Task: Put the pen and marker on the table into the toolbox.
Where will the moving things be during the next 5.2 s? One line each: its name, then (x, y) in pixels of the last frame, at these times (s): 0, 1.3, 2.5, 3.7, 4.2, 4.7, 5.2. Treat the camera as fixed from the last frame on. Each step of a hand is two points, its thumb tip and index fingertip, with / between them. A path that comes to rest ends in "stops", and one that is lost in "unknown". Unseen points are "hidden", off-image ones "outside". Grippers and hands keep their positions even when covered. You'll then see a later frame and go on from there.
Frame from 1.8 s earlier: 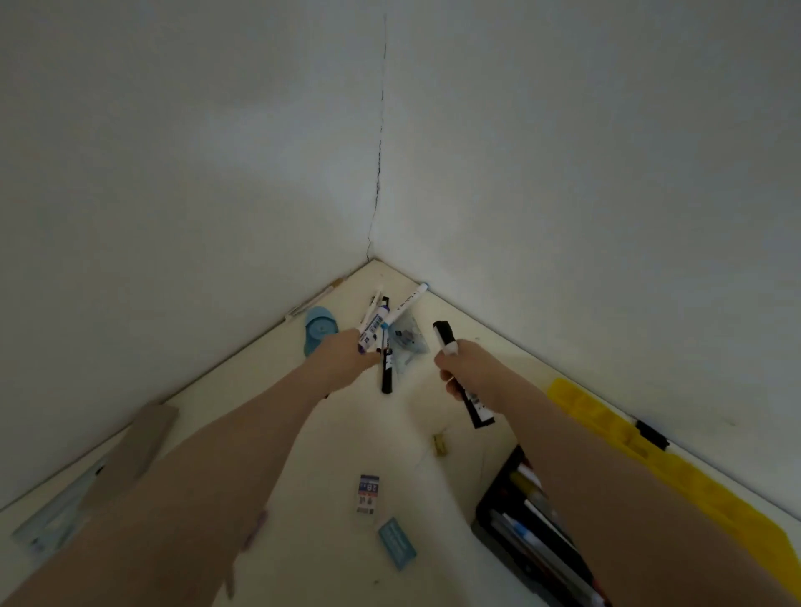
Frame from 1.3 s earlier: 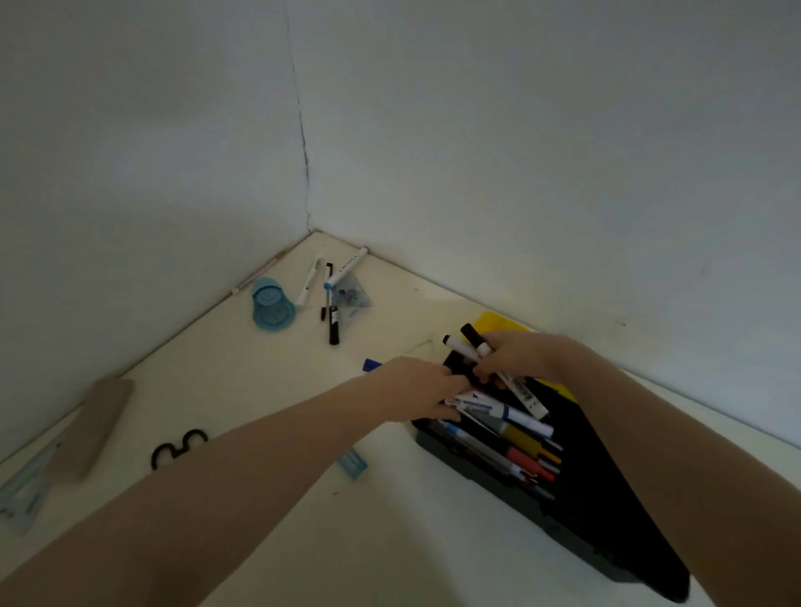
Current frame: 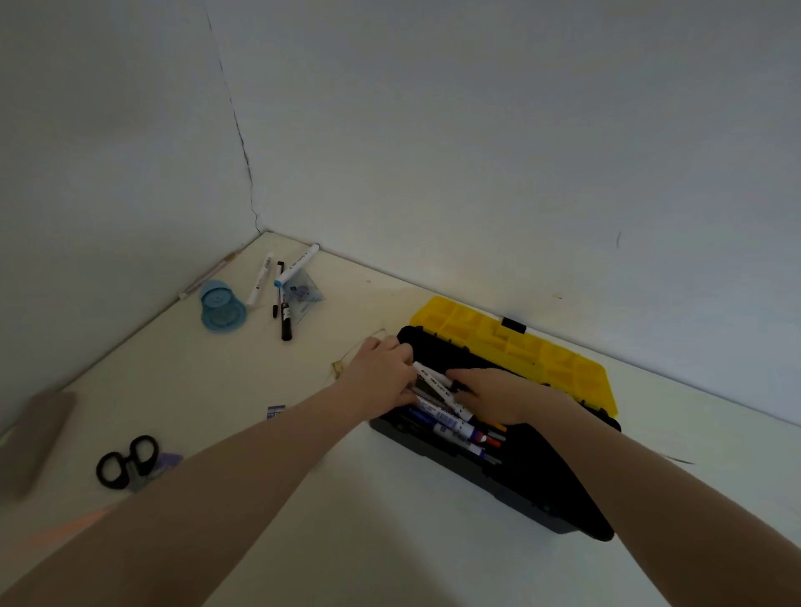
bunch of pens with blue-capped marker: (438, 411) (428, 428) stops
bunch of black-capped white markers: (442, 390) (414, 379) hidden hidden hidden hidden (430, 387)
white marker with blue ends: (298, 265) (298, 265) (298, 265) (300, 271) (274, 271) (302, 266) (423, 270)
thin white pen with black ends: (278, 289) (278, 289) (278, 289) (278, 289) (275, 298) (291, 267) (428, 288)
white pen: (259, 280) (259, 280) (259, 280) (259, 280) (261, 278) (236, 262) (363, 302)
slim pale pink pen: (209, 274) (209, 274) (209, 274) (234, 264) (265, 269) (246, 259) (377, 295)
left hand: (421, 391)/(416, 371) (399, 361)/(411, 354) (266, 338)/(274, 315) (226, 269)/(221, 267) (255, 279)/(253, 288) (242, 273)/(234, 276) (366, 304)/(354, 311)
right hand: (451, 389)/(448, 389) (413, 390)/(413, 367) (300, 315)/(304, 306) (292, 261)/(296, 258) (278, 283)/(280, 283) (285, 244)/(283, 247) (381, 232)/(394, 255)

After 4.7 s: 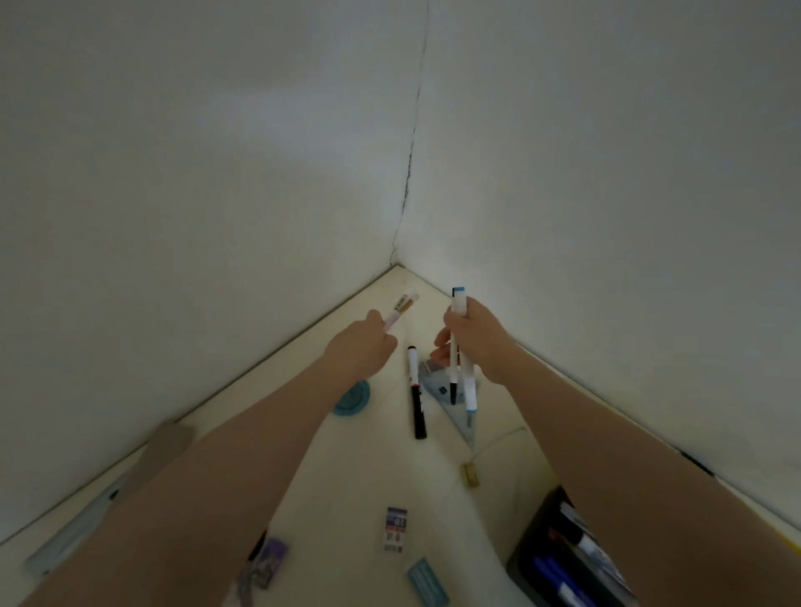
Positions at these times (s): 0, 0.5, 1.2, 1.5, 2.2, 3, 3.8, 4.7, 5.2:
white marker with blue ends: (464, 350) (663, 430) (648, 573) outside (645, 587) (685, 596) (679, 599) stops
thin white pen with black ends: (453, 350) (668, 460) (650, 597) hidden hidden hidden hidden hidden hidden
white pen: (386, 323) (563, 447) (618, 576) (607, 578) hidden hidden hidden hidden hidden
slim pale pink pen: (393, 318) (569, 429) (592, 547) (581, 547) hidden hidden hidden hidden hidden
black and white marker: (417, 392) (417, 392) (417, 392) (417, 392) (417, 392) (417, 392) (417, 392) (411, 380) (394, 391)
orange pen: outside outside outside outside outside outside outside (156, 597) (218, 516)
left hand: (385, 332)/(376, 334) (560, 445)/(531, 438) (602, 568)/(582, 541) (586, 558)/(568, 543) (621, 557)/(617, 511) (614, 563)/(626, 509) (392, 487)/(379, 445) (173, 564)/(174, 559) (228, 510)/(240, 496)
right hand: (445, 314)/(444, 319) (601, 354)/(606, 384) (602, 516)/(596, 505) (587, 529)/(570, 471) (631, 561)/(612, 508) outside/(690, 576) (533, 548)/(528, 497) (391, 426)/(394, 404) (401, 416)/(405, 401)

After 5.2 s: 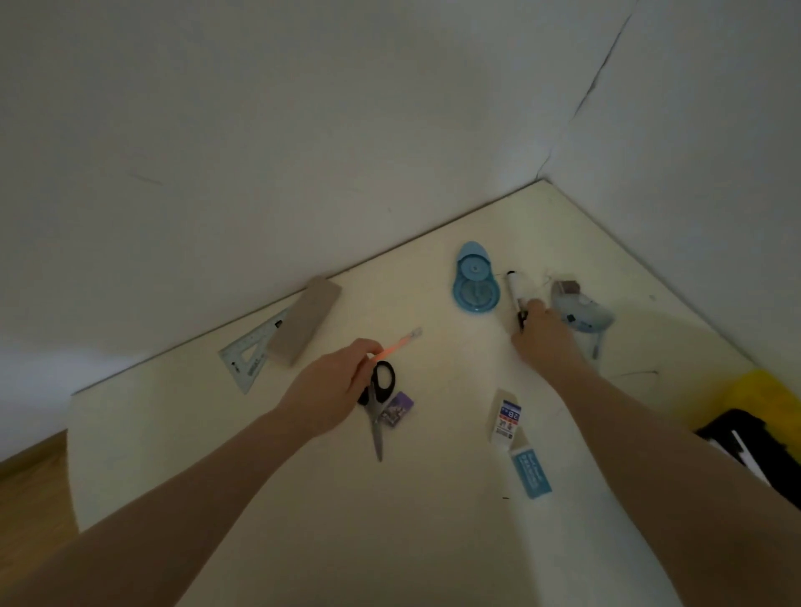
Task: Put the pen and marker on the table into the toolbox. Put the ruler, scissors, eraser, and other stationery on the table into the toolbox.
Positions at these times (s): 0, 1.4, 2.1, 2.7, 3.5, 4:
black and white marker: (519, 304) (777, 499) outside hidden hidden hidden
orange pen: (382, 353) (697, 525) (719, 531) stops
clear triangle ruler: (250, 353) (250, 353) (250, 353) (251, 350) (272, 355) (291, 358)
beige rectangular case: (304, 322) (304, 322) (304, 322) (304, 322) (331, 316) (402, 340)
black-handled scissors: (376, 403) (376, 403) (376, 403) (376, 403) (376, 403) (429, 382)
left hand: (376, 356)/(383, 350) (711, 515)/(703, 514) (463, 432)/(461, 405) (250, 383)/(225, 341) (276, 369)/(242, 349) (290, 364)/(278, 347)
right hand: (526, 327)/(530, 315) (734, 541)/(724, 456) (589, 460)/(579, 424) (342, 423)/(338, 370) (307, 365)/(303, 329) (347, 405)/(365, 389)

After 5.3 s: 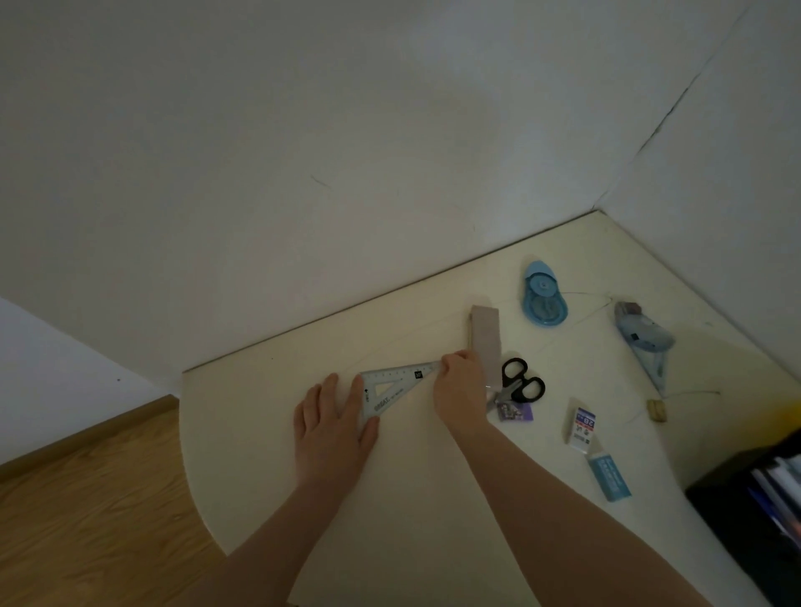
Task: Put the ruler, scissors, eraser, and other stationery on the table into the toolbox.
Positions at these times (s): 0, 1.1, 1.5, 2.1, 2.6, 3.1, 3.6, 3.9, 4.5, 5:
clear triangle ruler: (390, 386) (491, 382) (551, 385) (553, 370) (547, 368) (542, 397) (652, 453) (743, 505) outside outside
clear protractor and set square: (647, 340) (647, 340) (647, 340) (633, 326) (594, 371) (595, 447) (605, 441) (665, 481) outside outside
left hand: (373, 418)/(352, 390) (498, 404)/(509, 378) (538, 363)/(556, 379) (521, 354)/(540, 362) (526, 321)/(543, 319) (516, 347)/(542, 350) (583, 377)/(622, 395) (678, 408)/(703, 438) outside outside
right hand: (453, 366)/(447, 365) (506, 333)/(500, 330) (589, 328)/(582, 330) (647, 341)/(641, 339) (577, 345)/(578, 361) (557, 384)/(559, 413) (603, 363)/(598, 348) (653, 422)/(637, 390) outside outside

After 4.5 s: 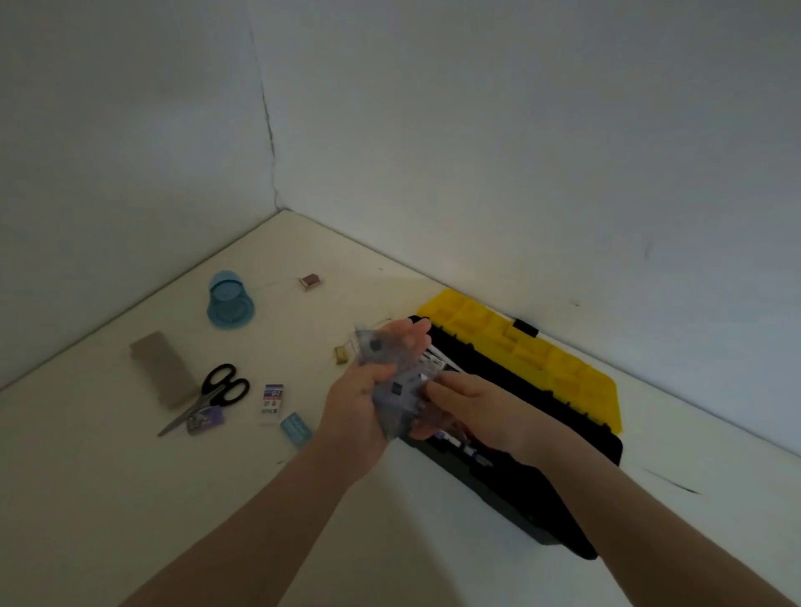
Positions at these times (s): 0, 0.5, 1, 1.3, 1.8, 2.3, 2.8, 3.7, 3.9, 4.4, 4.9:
clear triangle ruler: (394, 382) (477, 383) (563, 466) (524, 474) (526, 494) hidden hidden hidden hidden hidden (525, 479)
clear protractor and set square: (400, 390) (482, 389) (570, 469) (531, 479) (532, 498) hidden hidden hidden hidden hidden (528, 481)
purple eraser: (205, 419) (205, 419) (205, 419) (205, 419) (205, 419) (205, 419) (205, 419) hidden hidden (256, 417) hidden
white 2B eraser: (272, 400) (272, 400) (272, 400) (272, 400) (272, 400) (272, 400) (265, 401) hidden hidden hidden (535, 417)
blue eraser: (297, 429) (297, 429) (297, 429) (297, 429) (297, 429) (297, 429) (297, 429) (304, 437) (308, 434) (268, 400) (533, 446)
small yellow eraser: (340, 354) (340, 354) (340, 354) (340, 354) (340, 354) (340, 354) (340, 354) (343, 353) (328, 352) (278, 346) hidden
left hand: (404, 352)/(422, 328) (470, 340)/(489, 344) (472, 405)/(469, 374) (470, 402)/(474, 365) (469, 379)/(468, 351) (242, 406)/(259, 402) (161, 440)/(172, 418) (284, 433)/(307, 400) (301, 450)/(305, 432) (275, 381)/(270, 412) (531, 445)/(521, 434)
right hand: (420, 382)/(419, 411) (473, 370)/(461, 379) (540, 451)/(553, 464) (530, 455)/(516, 451) (507, 462)/(509, 427) (310, 375)/(324, 372) (262, 409)/(260, 388) (330, 357)/(351, 338) (324, 363)/(323, 350) (274, 353)/(277, 340) (510, 405)/(506, 414)

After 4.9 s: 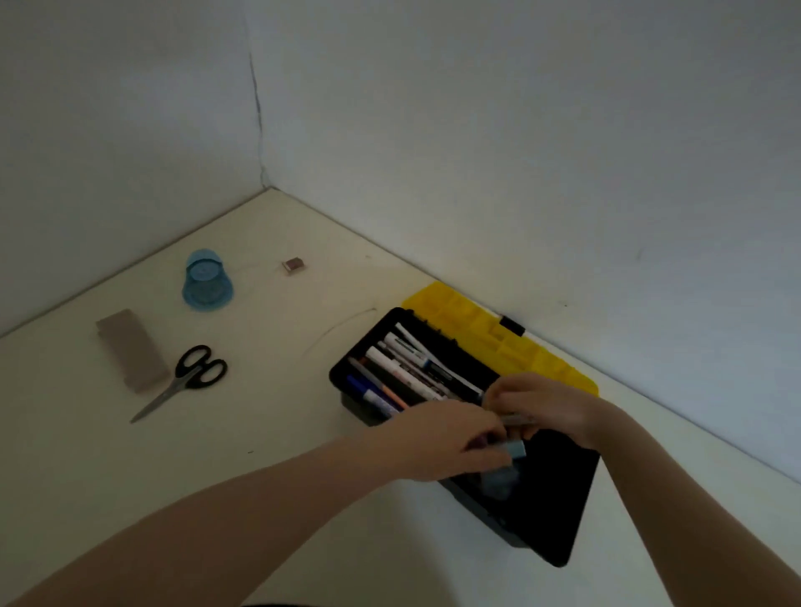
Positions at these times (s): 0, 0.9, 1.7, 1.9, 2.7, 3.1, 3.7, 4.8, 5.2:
black toolbox with yellow lid: (476, 413) (476, 413) (476, 413) (476, 413) (457, 382) (359, 352) stops
white 2B eraser: (513, 419) hidden hidden hidden hidden hidden (395, 407) hidden hidden
blue correction tape dispenser: (206, 280) (206, 280) (222, 277) (243, 309) (191, 347) (140, 357) (298, 371) (384, 408) (386, 401)
left hand: (507, 448)/(498, 436) (285, 331)/(302, 324) (238, 301)/(210, 261) (242, 333)/(235, 283) (225, 342)/(194, 313) (171, 327)/(155, 324) (301, 341)/(309, 327) (340, 389)/(343, 333) (291, 341)/(290, 308)
right hand: (489, 405)/(484, 415) (336, 302)/(350, 314) (292, 282)/(287, 271) (290, 313)/(296, 310) (333, 329)/(345, 324) (232, 293)/(237, 304) (356, 304)/(343, 331) (406, 383)/(404, 393) (371, 327)/(368, 343)

